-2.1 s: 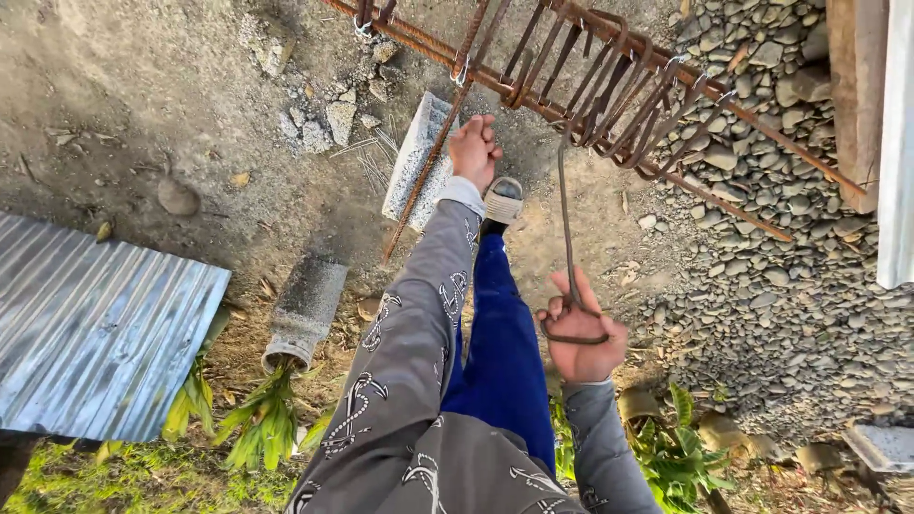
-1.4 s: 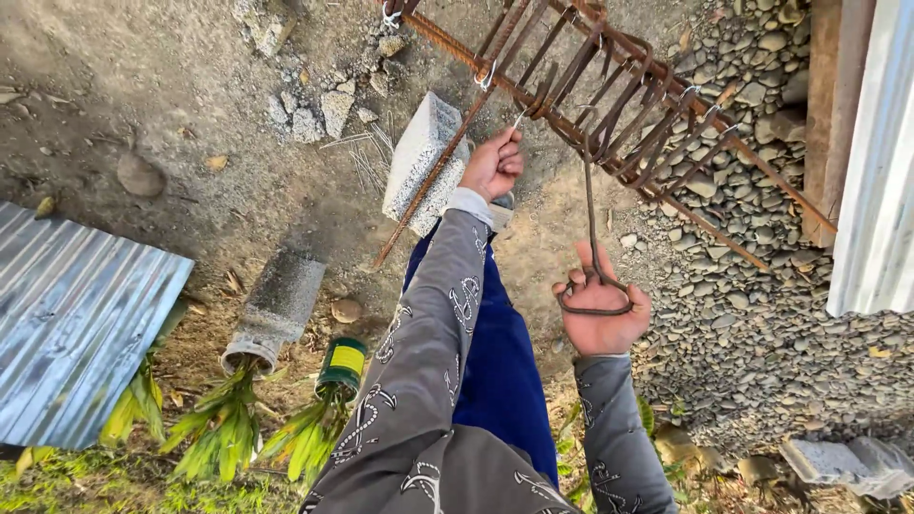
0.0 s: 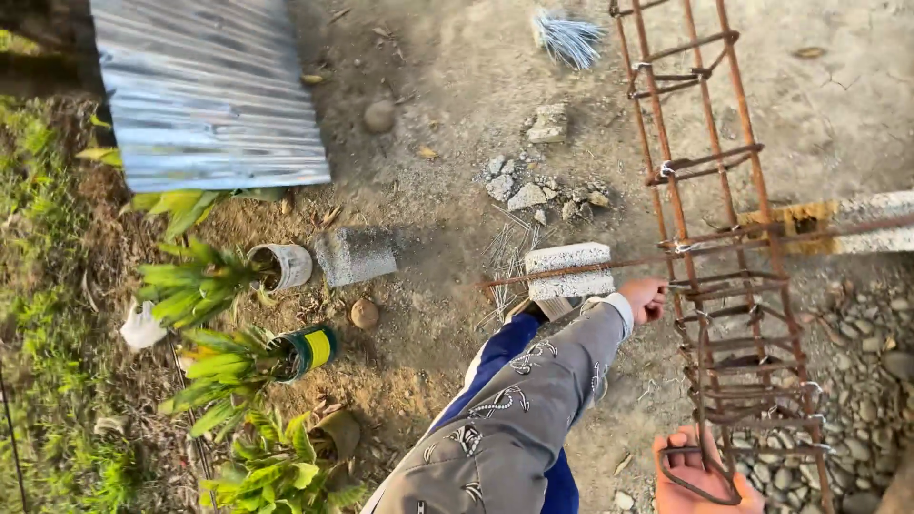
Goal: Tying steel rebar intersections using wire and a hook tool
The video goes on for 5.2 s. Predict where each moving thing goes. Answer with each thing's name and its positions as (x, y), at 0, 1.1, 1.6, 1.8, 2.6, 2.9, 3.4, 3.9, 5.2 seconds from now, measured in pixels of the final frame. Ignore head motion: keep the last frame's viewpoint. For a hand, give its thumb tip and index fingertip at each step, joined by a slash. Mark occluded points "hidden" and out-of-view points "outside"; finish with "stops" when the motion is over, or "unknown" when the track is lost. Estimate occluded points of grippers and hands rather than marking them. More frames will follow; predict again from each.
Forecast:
steel hook tool with loop handle: (703, 435) (721, 355) (710, 362) (704, 378) (719, 367) (695, 361) (706, 380) hidden (706, 364)
bent silver tie wire: (674, 290) (745, 255) (744, 262) (725, 265) (735, 257) (740, 251) (754, 261) stops
left hand: (668, 281)/(666, 289) (739, 270)/(746, 284) (729, 276)/(754, 289) (729, 282)/(735, 296) (738, 270)/(742, 277) (751, 274)/(737, 282) (716, 309)/(723, 322) (712, 351)/(721, 338) (717, 288)/(722, 304)
right hand: (741, 468)/(701, 428) (749, 409)/(724, 367) (673, 422)/(700, 394) (661, 435)/(705, 402) (689, 411)/(699, 409) (672, 417)/(663, 390) (659, 428)/(680, 385) (666, 412)/(673, 406) (658, 408)/(680, 375)

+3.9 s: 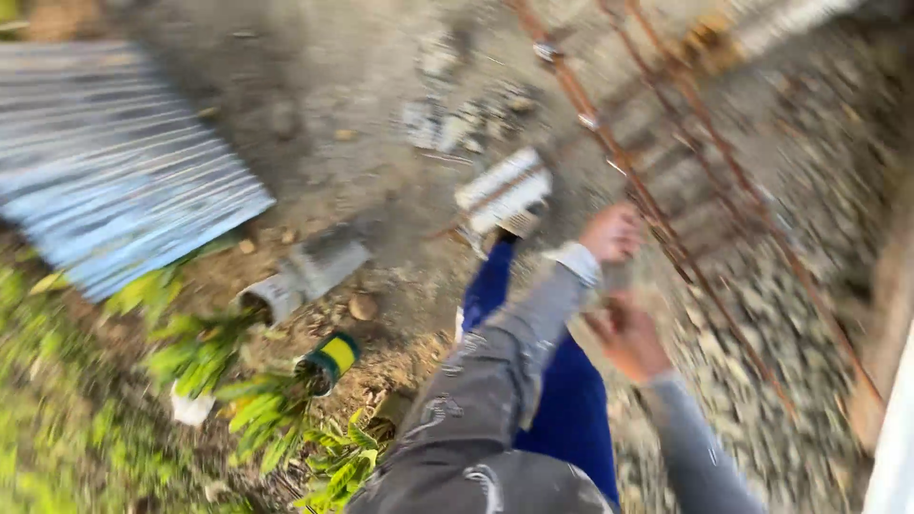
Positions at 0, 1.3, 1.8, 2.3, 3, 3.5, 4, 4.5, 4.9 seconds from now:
steel hook tool with loop handle: hidden (611, 254) (620, 241) (604, 251) (607, 240) (599, 252) (606, 231) (618, 261) (619, 273)
bent silver tie wire: (618, 166) (618, 166) (618, 166) (618, 166) (618, 166) (627, 155) (630, 177) (630, 194) (633, 200)
left hand: (635, 239)/(638, 224) (612, 179)/(619, 192) (621, 177)/(625, 189) (619, 182)/(616, 200) (612, 190)/(603, 194) (642, 146)/(623, 135) (648, 171)/(631, 146) (641, 189)/(638, 173) (650, 206)/(649, 178)
right hand: (597, 312)/(600, 304) (580, 311)/(593, 273) (634, 265)/(625, 269) (576, 308)/(604, 277) (591, 281)/(609, 290) (564, 297)/(579, 305) (577, 285)/(593, 291) (612, 319)/(604, 309) (622, 298)/(602, 290)

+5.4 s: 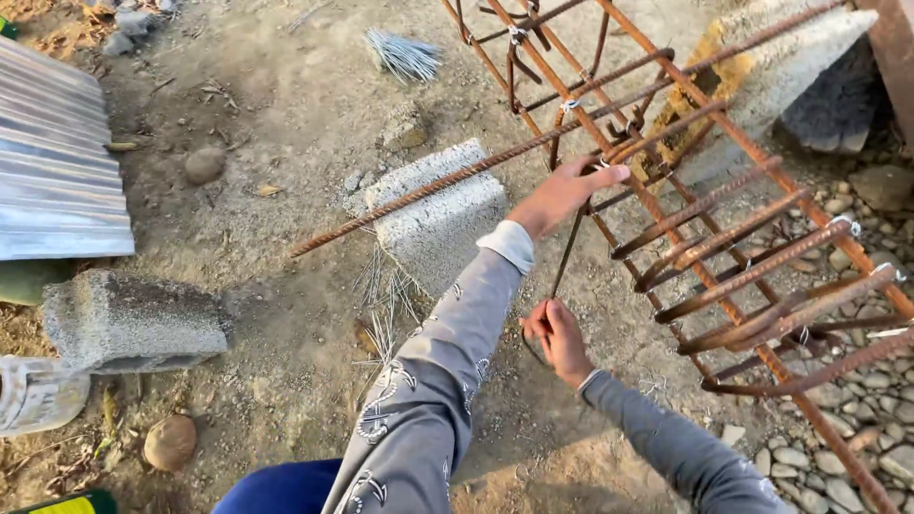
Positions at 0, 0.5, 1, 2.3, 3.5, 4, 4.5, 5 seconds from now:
steel hook tool with loop handle: (561, 271) (559, 299) (536, 366) (510, 409) (581, 360) (583, 328) (591, 297) (577, 347)
bent silver tie wire: (601, 163) (599, 194) stops
left hand: (619, 173)/(602, 168) (604, 173)/(587, 173) (605, 202)/(595, 179) (415, 317)/(415, 298) (327, 244)/(333, 237) (431, 372)/(422, 367) (521, 476)/(494, 470) (523, 455)/(503, 445)
right hand: (558, 303)/(538, 319) (568, 337)/(559, 365) (543, 381)/(533, 398) (529, 415)/(537, 416) (584, 365)/(577, 369) (606, 305)/(580, 320) (595, 303)/(570, 324) (589, 323)/(570, 344)

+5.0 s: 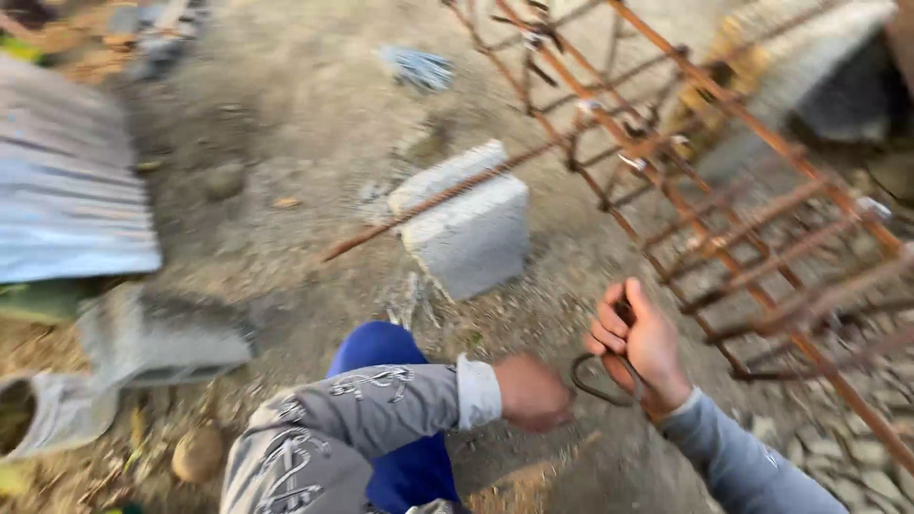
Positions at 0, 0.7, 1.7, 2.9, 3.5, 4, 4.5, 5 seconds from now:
steel hook tool with loop handle: (624, 307) (674, 262) (684, 287) (649, 278) (634, 289) (619, 297) (720, 351) hidden
bent silver tie wire: hidden hidden hidden (601, 315) (590, 293) (573, 289) (648, 330) hidden
left hand: (560, 421)/(536, 414) (571, 425)/(546, 414) (586, 321)/(589, 316) (591, 311)/(598, 308) (588, 284)/(600, 286) (571, 263)/(575, 265) (684, 256)/(685, 283) outside
right hand: (637, 283)/(618, 302) (676, 280)/(655, 300) (673, 296)/(668, 327) (619, 308)/(617, 317) (613, 320)/(604, 332) (595, 336)/(580, 331) (697, 410)/(675, 403) unknown

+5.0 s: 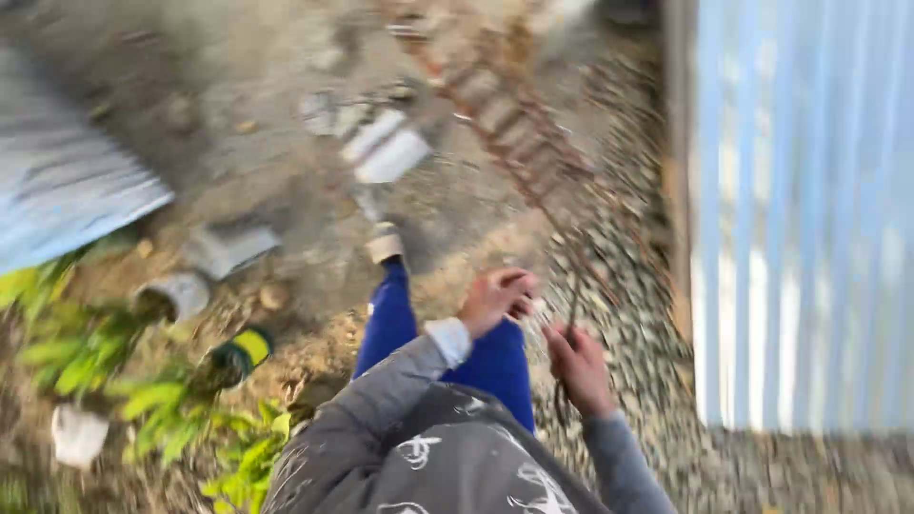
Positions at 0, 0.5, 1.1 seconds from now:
steel hook tool with loop handle: (571, 326) (594, 358) (646, 325)
left hand: (523, 272)/(534, 274) (525, 249)/(524, 242) (514, 221)/(518, 218)
right hand: (550, 330)/(547, 336) (582, 383)/(583, 385) (622, 334)/(627, 356)

